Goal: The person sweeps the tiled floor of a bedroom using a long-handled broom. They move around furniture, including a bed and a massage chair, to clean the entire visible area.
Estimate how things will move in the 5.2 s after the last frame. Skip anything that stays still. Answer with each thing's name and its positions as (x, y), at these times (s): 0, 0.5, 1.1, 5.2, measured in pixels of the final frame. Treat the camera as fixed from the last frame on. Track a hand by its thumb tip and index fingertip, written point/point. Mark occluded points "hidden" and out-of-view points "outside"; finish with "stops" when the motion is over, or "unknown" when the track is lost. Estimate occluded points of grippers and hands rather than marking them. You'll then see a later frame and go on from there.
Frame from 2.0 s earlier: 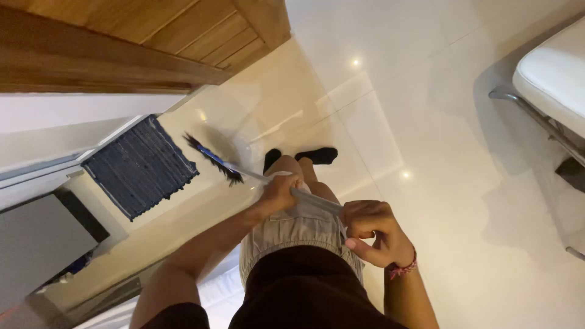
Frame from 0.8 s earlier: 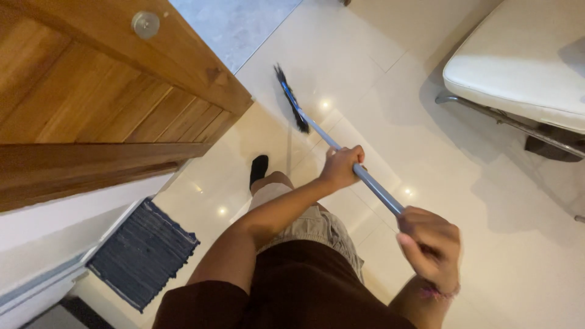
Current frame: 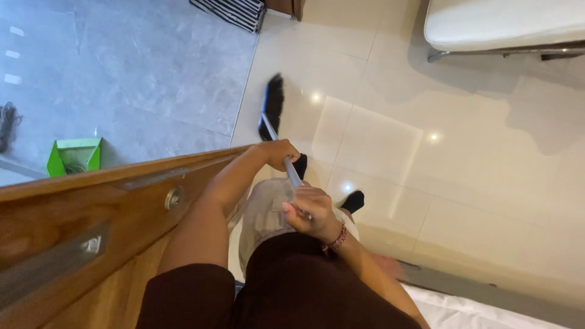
broom with grey handle and blue head: (273, 135) (350, 145) (262, 106) outside
left hand: (286, 170)/(285, 162) (372, 191)/(369, 185) (287, 155)/(291, 151) outside
right hand: (281, 201)/(301, 218) (376, 259)/(381, 270) (308, 162)/(318, 187) outside

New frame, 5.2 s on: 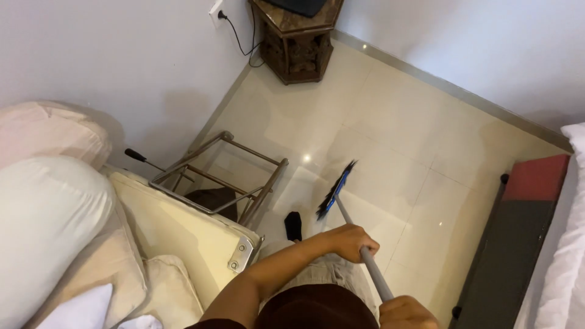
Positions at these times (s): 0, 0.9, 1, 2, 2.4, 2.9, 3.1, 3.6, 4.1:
broom with grey handle and blue head: (346, 216) (315, 110) (336, 115) (402, 127) (440, 118) (442, 119) (463, 81) (412, 36) (485, 69)
left hand: (370, 258)/(362, 257) (339, 154)/(337, 150) (363, 154)/(357, 155) (399, 179)/(399, 175) (429, 172)/(433, 166) (421, 182)/(423, 172) (430, 146)/(433, 138) (374, 94)/(383, 94) (434, 117)/(438, 116)
right hand: (373, 324)/(393, 328) (366, 131)/(379, 145) (390, 134)/(400, 149) (445, 167)/(451, 177) (498, 173)/(527, 190) (481, 122)/(481, 129) (487, 48)/(483, 70) (427, 40)/(422, 51) (497, 30)/(504, 48)

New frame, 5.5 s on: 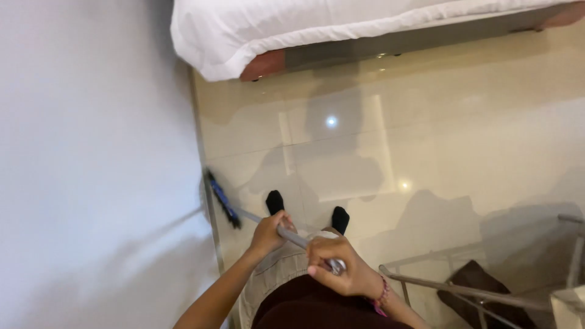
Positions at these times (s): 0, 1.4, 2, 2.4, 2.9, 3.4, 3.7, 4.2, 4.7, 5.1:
broom with grey handle and blue head: (256, 219) (364, 110) (271, 48) (286, 53) (326, 64) (381, 87) (466, 78) (400, 56) (546, 41) (507, 28)
left hand: (293, 231)/(292, 224) (381, 159)/(384, 152) (295, 110)/(297, 102) (302, 118)/(306, 111) (316, 102)/(324, 97) (362, 120)/(368, 118) (432, 114)/(438, 111) (377, 114)/(381, 108) (484, 109)/(496, 104) (452, 82)/(459, 78)
right hand: (312, 270)/(320, 277) (416, 140)/(426, 157) (315, 65)/(333, 70) (318, 63)/(321, 73) (330, 1)/(334, 36) (429, 40)/(437, 71) (503, 36)/(511, 57) (470, 55)/(475, 76) outside outside

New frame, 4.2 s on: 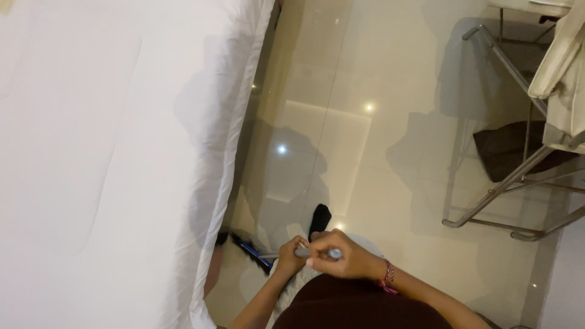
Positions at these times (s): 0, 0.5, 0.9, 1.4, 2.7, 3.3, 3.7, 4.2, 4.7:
broom with grey handle and blue head: (274, 255) (321, 153) (295, 185) (258, 147) (409, 264) (434, 183) (474, 250) (464, 146) (458, 128)
left hand: (311, 253)/(308, 247) (352, 178)/(352, 170) (315, 194)/(314, 189) (286, 191)/(277, 186) (388, 314)/(390, 303) (406, 227)/(401, 218) (411, 277)/(418, 276) (407, 182)/(412, 175) (414, 191)/(418, 184)
right hand: (311, 265)/(332, 270) (337, 224)/(350, 234) (283, 211)/(296, 214) (217, 244)/(248, 253) outside (443, 308)/outside (464, 307)/outside (462, 160)/(475, 190) (497, 178)/(504, 203)

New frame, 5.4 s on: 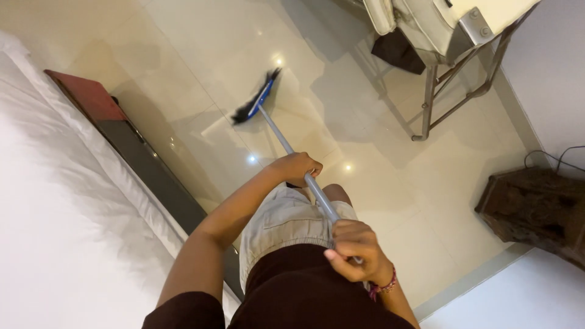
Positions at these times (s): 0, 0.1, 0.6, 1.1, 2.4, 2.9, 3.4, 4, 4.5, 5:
broom with grey handle and blue head: (286, 146) (286, 141) (417, 177) (355, 124) (426, 106) (399, 91) outside (277, 7) outside outside
left hand: (306, 185)/(308, 178) (316, 178)/(314, 173) (433, 221)/(437, 216) (374, 156)/(376, 154) (449, 139)/(446, 138) (392, 113)/(392, 107) (368, 56)/(365, 53) (292, 41)/(287, 34) (346, 40)/(345, 29) (270, 19)/(269, 10)
right hand: (327, 252)/(354, 264) (349, 254)/(373, 269) (462, 275)/(475, 285) (455, 197)/(483, 210) outside (387, 117)/(411, 120) (404, 24)/(420, 33) outside/(267, 4) outside outside

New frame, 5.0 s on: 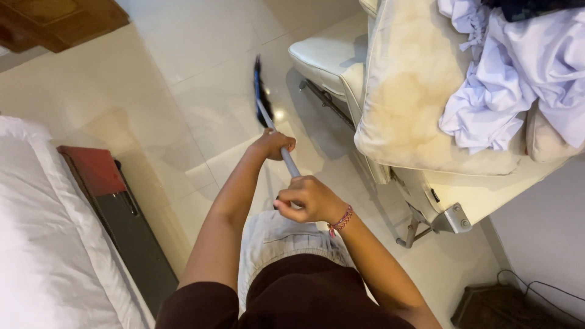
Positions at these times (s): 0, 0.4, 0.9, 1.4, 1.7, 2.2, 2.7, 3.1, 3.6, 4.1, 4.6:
broom with grey handle and blue head: (271, 127) (286, 180) (263, 155) (217, 257) (227, 220) (208, 134) (231, 206) (182, 114) (106, 288) (101, 213) (68, 263)
left hand: (285, 159)/(286, 153) (332, 220)/(330, 215) (299, 177)/(297, 177) (263, 231)/(254, 226) (271, 198)/(264, 196) (275, 124)/(267, 126) (274, 184)/(265, 182) (239, 109)/(231, 110) (181, 231)/(172, 233) (176, 186)/(155, 183) (152, 222)/(138, 223)
right hand: (278, 204)/(296, 210) (379, 323)/(374, 310) (294, 244)/(309, 248) (240, 205)/(253, 211) (247, 175)/(270, 175) (284, 105)/(305, 111) (255, 161)/(273, 147) (223, 152)/(235, 128) (73, 253)/(104, 234) (105, 219)/(118, 221) (49, 249)/(77, 232)

